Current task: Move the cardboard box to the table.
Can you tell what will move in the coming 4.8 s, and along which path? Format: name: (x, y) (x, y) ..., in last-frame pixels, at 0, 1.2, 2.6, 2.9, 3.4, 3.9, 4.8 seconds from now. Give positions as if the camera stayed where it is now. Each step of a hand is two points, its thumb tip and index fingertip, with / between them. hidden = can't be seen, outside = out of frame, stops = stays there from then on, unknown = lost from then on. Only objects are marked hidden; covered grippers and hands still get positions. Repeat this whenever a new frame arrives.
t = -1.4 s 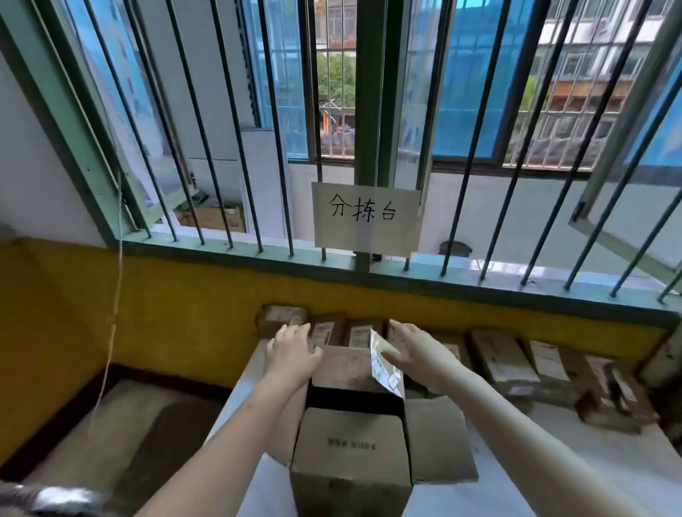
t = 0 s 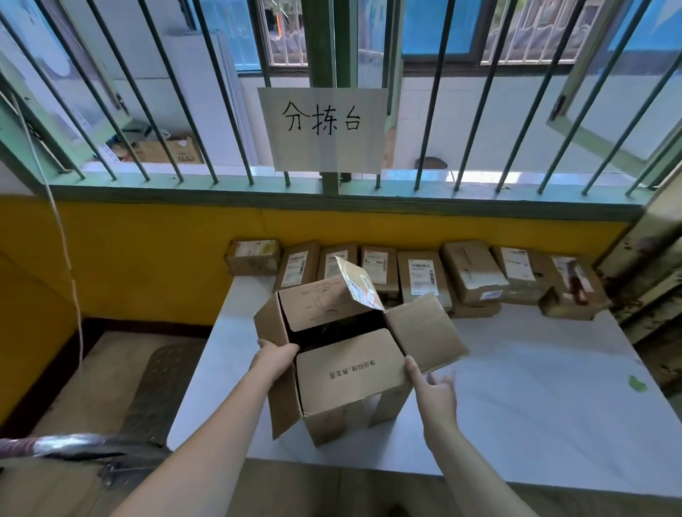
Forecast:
open brown cardboard box: (346, 360) outside hidden hidden hidden hidden hidden
left hand: (297, 344)/(260, 340) (568, 427)/(519, 376) unknown
right hand: (405, 358)/(431, 365) outside unknown

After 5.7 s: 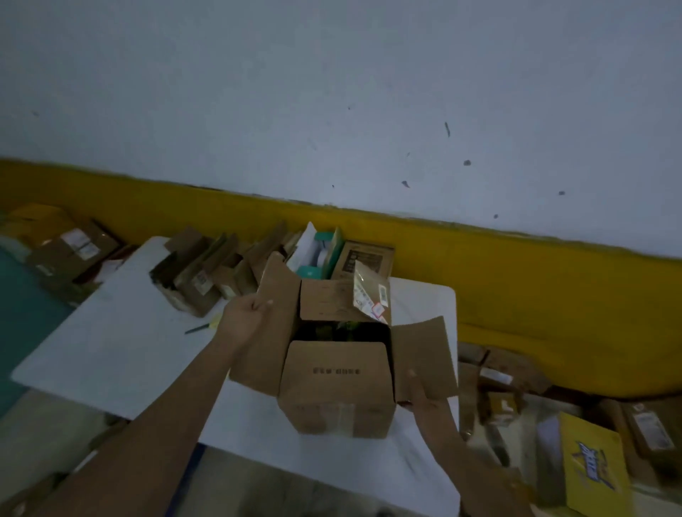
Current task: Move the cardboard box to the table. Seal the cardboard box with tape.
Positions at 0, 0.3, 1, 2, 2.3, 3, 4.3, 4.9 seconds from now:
open brown cardboard box: (339, 354) (337, 357) (350, 356) (332, 380) (332, 380) (332, 380) (332, 380) (307, 348)
yellow roll of packing tape: (147, 437) (147, 437) (147, 437) (147, 437) (149, 441) (122, 458) (304, 297) (504, 357)
left hand: (270, 300)/(266, 318) (263, 300)/(260, 308) (261, 296)/(261, 310) (133, 426)/(123, 427) (148, 423)/(149, 412) (130, 417)/(120, 430) (309, 270)/(332, 248) (430, 316)/(375, 280)
right hand: (406, 375)/(402, 377) (394, 380)/(396, 376) (389, 382)/(385, 377) (146, 406)/(145, 410) (152, 399)/(142, 406) (124, 416)/(127, 430) (340, 246)/(334, 233) (515, 325)/(504, 310)

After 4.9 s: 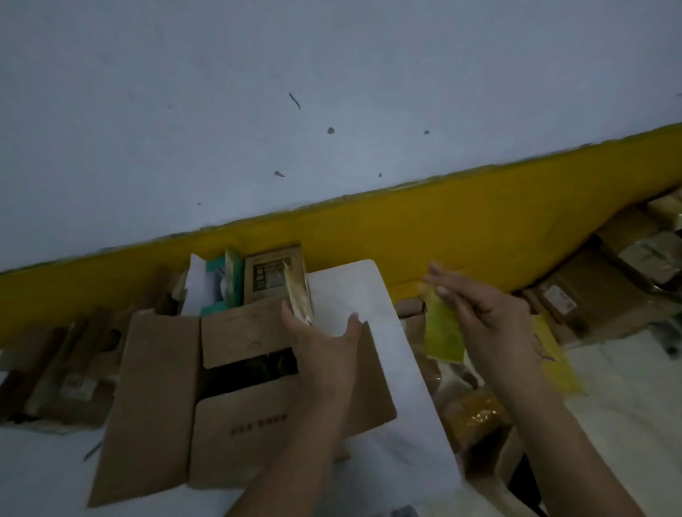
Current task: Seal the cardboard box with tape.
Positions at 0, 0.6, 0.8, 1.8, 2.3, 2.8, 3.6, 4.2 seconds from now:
open brown cardboard box: (250, 394) (246, 392) (235, 388) (244, 388) (234, 388) (231, 384) (257, 389) (253, 391)
yellow roll of packing tape: (444, 328) (411, 348) (378, 361) (352, 381) (355, 376) (359, 369) (392, 378) (372, 384)
left hand: (356, 311)/(282, 299) (330, 339)/(328, 316) (297, 343)/(310, 331) (308, 374)/(318, 363) (295, 342)/(289, 349) (308, 342)/(313, 351) (341, 379)/(322, 361) (333, 360)/(330, 367)
right hand: (441, 291)/(424, 279) (397, 305)/(381, 308) (347, 318)/(336, 328) (296, 335)/(290, 351) (279, 339)/(277, 351) (297, 338)/(278, 312) (357, 341)/(352, 342) (317, 352)/(308, 337)

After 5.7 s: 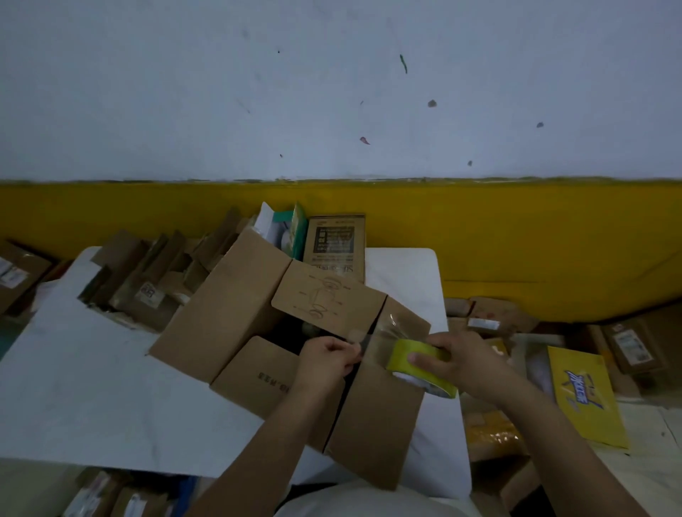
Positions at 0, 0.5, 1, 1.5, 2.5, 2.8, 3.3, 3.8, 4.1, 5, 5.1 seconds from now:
open brown cardboard box: (298, 346) (298, 346) (298, 346) (298, 346) (301, 347) (306, 350) (307, 348) (312, 345) (352, 358) (336, 355) (337, 355)
yellow roll of packing tape: (422, 369) (420, 371) (420, 371) (424, 369) (424, 372) (466, 405) (450, 410) (456, 406) (458, 408) (479, 402) (478, 401)
left hand: (358, 346)/(357, 351) (351, 324)/(356, 341) (352, 324)/(346, 341) (370, 346)/(359, 365) (376, 345)/(373, 363) (376, 346)/(372, 372) (375, 344)/(374, 370) (376, 346)/(368, 368) (405, 399)/(407, 409) (416, 393)/(413, 380) (421, 386)/(415, 378)
right hand: (408, 353)/(426, 364) (407, 356)/(424, 367) (407, 354)/(422, 367) (406, 345)/(422, 361) (415, 343)/(437, 370) (447, 364)/(475, 389) (422, 373)/(432, 387) (424, 375)/(448, 391) (427, 376)/(452, 392) (431, 370)/(451, 381) (431, 368)/(447, 380)

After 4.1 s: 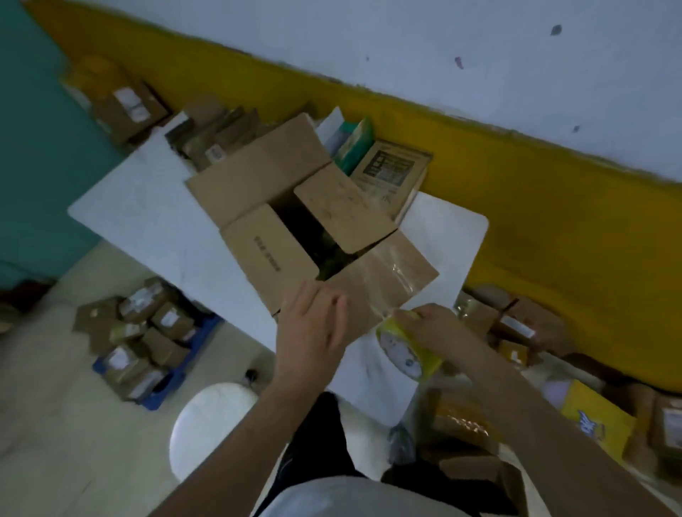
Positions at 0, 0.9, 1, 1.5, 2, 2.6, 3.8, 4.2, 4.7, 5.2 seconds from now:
yellow roll of packing tape: (407, 348) (425, 347) (425, 345) (417, 350) (413, 352) (398, 317) (369, 291) (376, 308) (369, 313) (366, 310)
left hand: (342, 296)/(343, 308) (371, 311)/(380, 307) (376, 308)/(383, 305) (382, 303)/(380, 310) (367, 322)/(367, 312) (388, 310)/(387, 297) (319, 210)/(312, 232) (317, 217)/(315, 233) (363, 267)/(335, 223) (357, 266)/(336, 228)
right hand: (392, 307)/(411, 335) (395, 300)/(412, 322) (394, 298)/(409, 320) (399, 307)/(420, 322) (369, 320)/(357, 293) (389, 292)/(385, 310) (342, 254)/(345, 278) (356, 273)/(365, 301) (364, 267)/(352, 305) (360, 266)/(345, 290)

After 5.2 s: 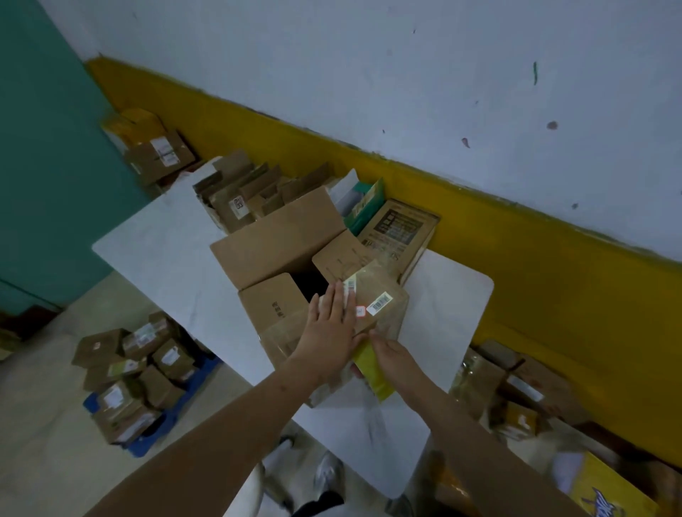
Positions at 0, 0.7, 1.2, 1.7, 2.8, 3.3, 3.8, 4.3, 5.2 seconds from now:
open brown cardboard box: (317, 296) (325, 310) (325, 302) stops
yellow roll of packing tape: (373, 370) (406, 364) (406, 364) (406, 364) (406, 364) (406, 364) (381, 385) (392, 377) (399, 388)
yellow-handled scissors: hidden (241, 248) (241, 248) (241, 248) (232, 183) (428, 264) (395, 350) (364, 300) (423, 348)
left hand: (367, 327)/(349, 287) (365, 322)/(358, 287) (175, 267)/(178, 258) (206, 249)/(205, 244) (216, 163)/(223, 161) (387, 253)/(389, 268) (365, 369)/(363, 368) (393, 361)/(391, 369) (393, 368)/(387, 361)
right hand: (370, 327)/(354, 348) (383, 305)/(403, 286) (201, 221)/(210, 219) (231, 224)/(236, 228) (230, 190)/(250, 186) (419, 264)/(420, 273) (380, 350)/(373, 364) (367, 314)/(365, 286) (422, 365)/(436, 350)

